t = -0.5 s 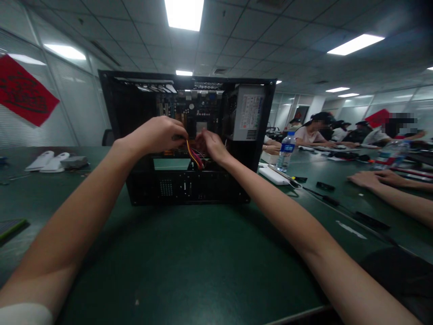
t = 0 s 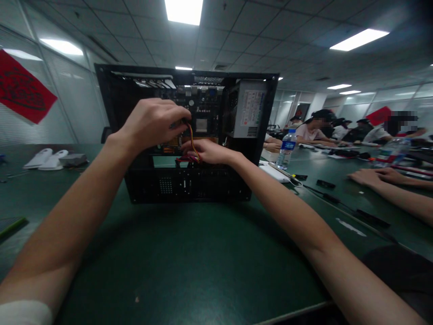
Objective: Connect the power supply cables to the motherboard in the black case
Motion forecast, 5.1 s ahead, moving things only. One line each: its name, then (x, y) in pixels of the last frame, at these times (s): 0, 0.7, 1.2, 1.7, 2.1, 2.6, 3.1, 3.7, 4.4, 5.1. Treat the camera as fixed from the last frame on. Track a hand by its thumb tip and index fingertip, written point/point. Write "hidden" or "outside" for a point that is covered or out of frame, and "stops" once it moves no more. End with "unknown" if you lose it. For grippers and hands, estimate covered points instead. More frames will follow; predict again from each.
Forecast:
multicolored power cable bundle: (190, 147) (203, 136) (195, 149) (198, 158) stops
left hand: (186, 125)/(191, 120) (188, 121)/(186, 116) (190, 141)/(193, 143) (193, 152)/(199, 154) (194, 154)/(197, 155) (194, 155)/(197, 157) (193, 154)/(197, 156) (195, 154)/(199, 156) (192, 153)/(194, 156) (193, 155)/(195, 157)
right hand: (186, 154)/(180, 153) (203, 128)/(189, 125) (202, 139)/(196, 139) (209, 159)/(207, 156) (207, 162)/(207, 158) stops

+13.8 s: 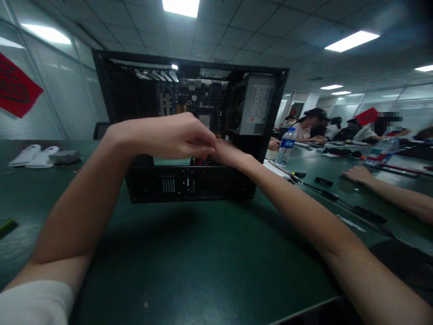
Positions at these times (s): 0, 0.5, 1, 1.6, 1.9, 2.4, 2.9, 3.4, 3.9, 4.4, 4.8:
left hand: (212, 154)/(215, 159) (186, 148)/(190, 149) (196, 158)/(189, 162) (194, 159)/(189, 163) (194, 158)/(188, 163) (197, 152)/(194, 153) (195, 152)/(197, 156) (195, 152)/(200, 156) (196, 152)/(199, 155) (198, 148)/(197, 149) (199, 148)/(199, 148)

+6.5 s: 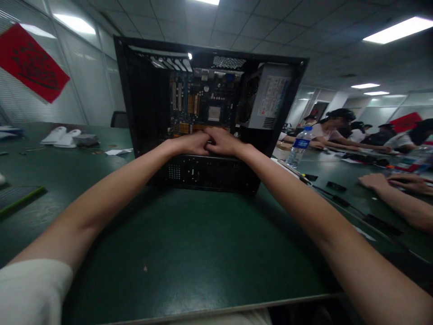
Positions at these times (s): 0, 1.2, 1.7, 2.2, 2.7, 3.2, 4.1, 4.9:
multicolored power cable bundle: (208, 153) hidden hidden hidden (211, 144) (229, 122) (205, 134) (205, 147)
left hand: (206, 152)/(210, 149) (201, 153)/(209, 155) (203, 154)/(210, 157) (204, 153)/(208, 158) (208, 129)/(217, 120) (202, 141)/(197, 144) (195, 118)/(197, 112) (202, 139)/(208, 141)

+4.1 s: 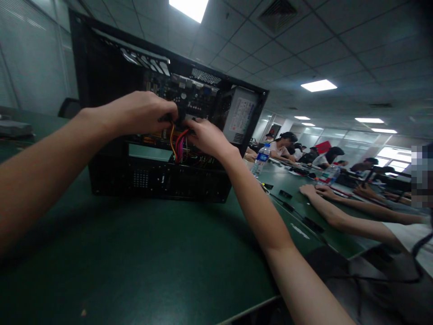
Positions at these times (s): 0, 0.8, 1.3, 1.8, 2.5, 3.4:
multicolored power cable bundle: (179, 143) (179, 155) stops
left hand: (170, 125)/(173, 119) (177, 146)/(183, 149) (174, 150)/(177, 151) (177, 150)/(179, 151) stops
right hand: (190, 135)/(182, 125) (189, 157)/(187, 156) (189, 160)/(187, 156) (189, 162)/(187, 157) (188, 161)/(186, 157) (188, 149)/(181, 147)

